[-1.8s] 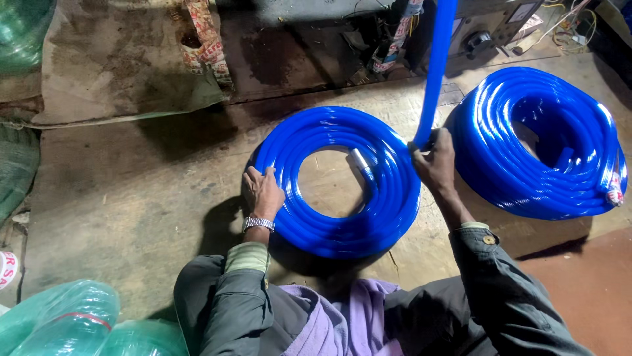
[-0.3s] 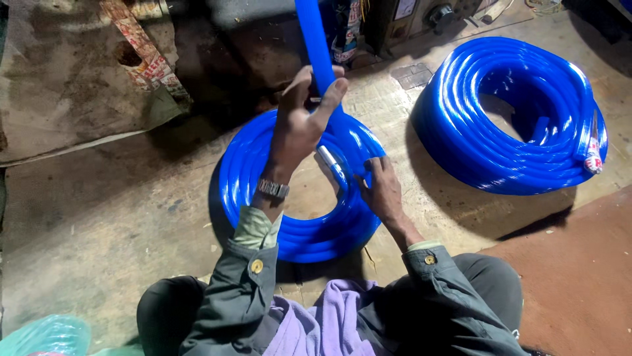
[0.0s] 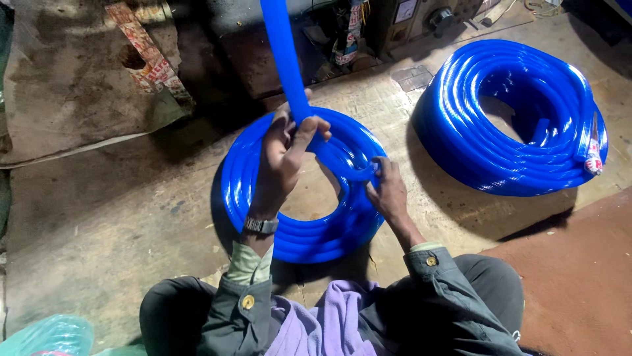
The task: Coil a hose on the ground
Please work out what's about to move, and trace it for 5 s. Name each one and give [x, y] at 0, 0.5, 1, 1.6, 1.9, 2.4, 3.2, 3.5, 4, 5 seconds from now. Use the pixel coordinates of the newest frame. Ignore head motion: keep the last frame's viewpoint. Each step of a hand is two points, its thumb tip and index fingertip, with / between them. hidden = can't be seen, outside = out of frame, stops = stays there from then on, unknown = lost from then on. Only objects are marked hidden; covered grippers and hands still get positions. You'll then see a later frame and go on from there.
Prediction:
left hand: [314, 119]/[316, 99] [299, 158]/[314, 145] [309, 165]/[319, 168] [307, 178]/[316, 183] [307, 181]/[314, 187] [304, 181]/[311, 187] [306, 188]/[312, 196] [307, 192]/[304, 185] [287, 190]/[286, 183] [276, 186]/[274, 184]
right hand: [362, 178]/[371, 158] [371, 164]/[373, 169] [364, 167]/[380, 169] [371, 177]/[382, 169] [373, 178]/[384, 168] [373, 181]/[381, 166] [366, 193]/[370, 178] [370, 193]/[376, 180] [358, 203]/[360, 191] [340, 243]/[337, 227]

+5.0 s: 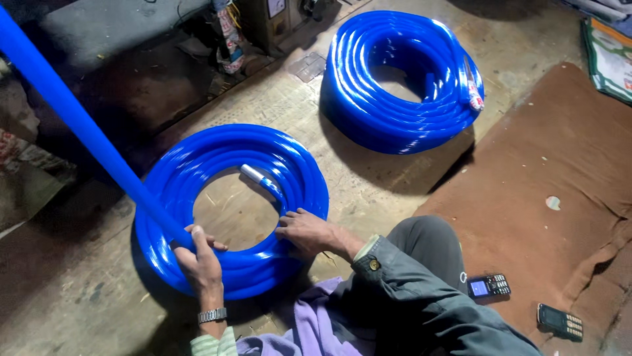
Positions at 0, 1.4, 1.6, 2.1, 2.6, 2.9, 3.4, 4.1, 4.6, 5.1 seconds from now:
blue hose with a silver end fitting: [233, 151] [246, 149] [241, 149] [226, 153] [224, 154] [227, 153] [236, 152] [243, 152] [248, 152] [240, 150]
left hand: [199, 229]/[197, 226] [177, 233]/[153, 236] [172, 232]/[157, 227] [175, 237]/[161, 238] [176, 234]/[151, 225] [179, 233]/[155, 224] [178, 239]/[155, 222] [178, 241]/[154, 212] [179, 241]/[169, 215] [179, 240]/[167, 215]
right hand: [291, 255]/[283, 240] [284, 255]/[275, 251] [285, 256]/[281, 252] [264, 272]/[266, 261] [261, 273]/[264, 261] [252, 275]/[246, 263] stops

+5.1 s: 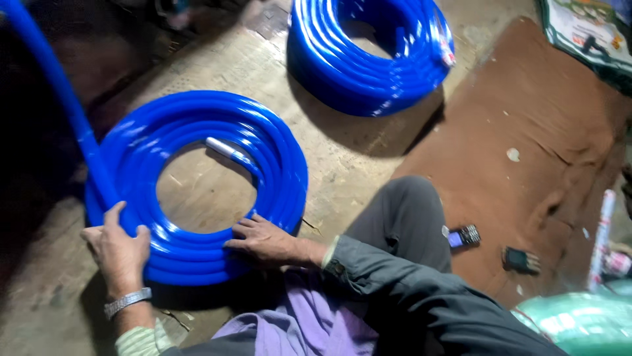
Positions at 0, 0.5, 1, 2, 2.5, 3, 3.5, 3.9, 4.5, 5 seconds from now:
blue hose with a silver end fitting: [202, 122] [183, 130] [170, 128] [166, 131] [162, 138] [160, 137] [170, 136] [167, 139] [172, 142] [178, 137]
left hand: [143, 228]/[124, 201] [137, 219]/[127, 204] [134, 217]/[124, 196] [135, 218]/[132, 197] [138, 217]/[133, 201] [139, 219]/[131, 204] [149, 222]/[138, 209] [173, 244]/[155, 231] [157, 229]/[140, 218] [137, 220]/[127, 200]
right hand: [230, 257]/[227, 245] [132, 132]/[122, 117] unknown

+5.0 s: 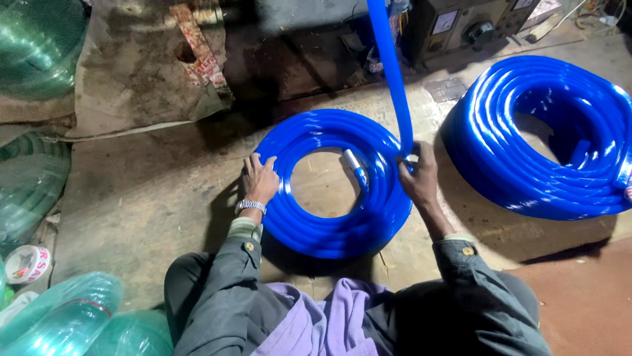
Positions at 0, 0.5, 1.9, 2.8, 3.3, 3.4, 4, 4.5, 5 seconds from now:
left hand: [272, 174]/[275, 159] [282, 193]/[277, 179] [344, 116]/[337, 100] [290, 132]/[298, 155] [290, 152]/[282, 182] [284, 151]/[283, 181] [276, 152]/[281, 177] [280, 150]/[285, 169] [283, 152]/[289, 170]
right hand: [396, 156]/[406, 144] [388, 169]/[396, 158] [379, 190]/[379, 175] [385, 186]/[390, 162] [386, 169]/[396, 168] [380, 170]/[393, 173] [378, 174]/[395, 173] [380, 182]/[394, 172] [382, 183]/[389, 170]

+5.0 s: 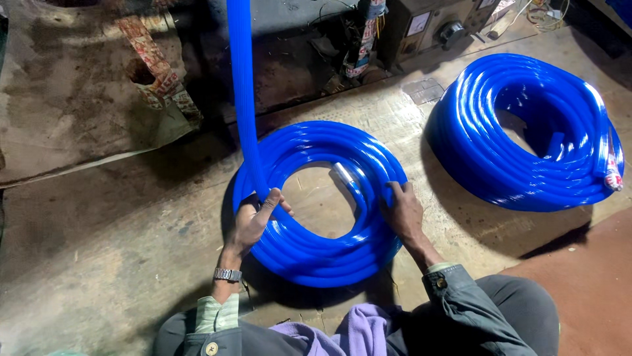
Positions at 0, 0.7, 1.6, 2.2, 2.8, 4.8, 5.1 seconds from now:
left hand: [279, 186]/[286, 204] [278, 194]/[269, 184] [268, 186]/[258, 189] [269, 193]/[251, 180] [270, 199]/[260, 183] [274, 204]/[273, 187] [272, 203]/[270, 185]
right hand: [380, 199]/[386, 184] [349, 250]/[340, 240] [350, 257]/[348, 249] [322, 261]/[323, 251] [311, 259]/[310, 247] unknown

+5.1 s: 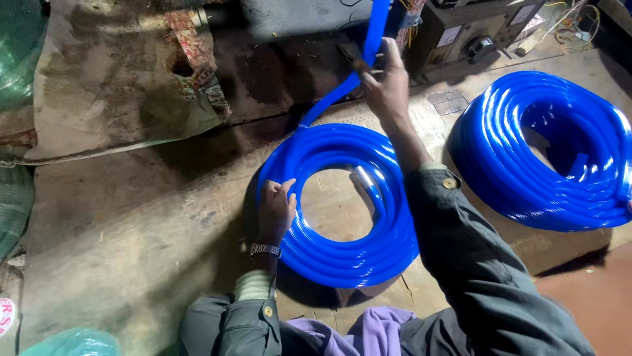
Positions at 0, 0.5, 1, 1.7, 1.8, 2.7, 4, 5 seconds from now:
blue hose with a silver end fitting: [337, 150] [346, 150] [346, 149] [342, 150] [343, 151] [344, 149] [350, 150] [350, 149]
right hand: [359, 61]/[368, 52] [431, 80]/[441, 68] [414, 111]/[428, 94] [429, 128]/[441, 116] [416, 140]/[429, 126] [398, 164]/[416, 159] [405, 184]/[422, 157] [393, 208]/[403, 193]

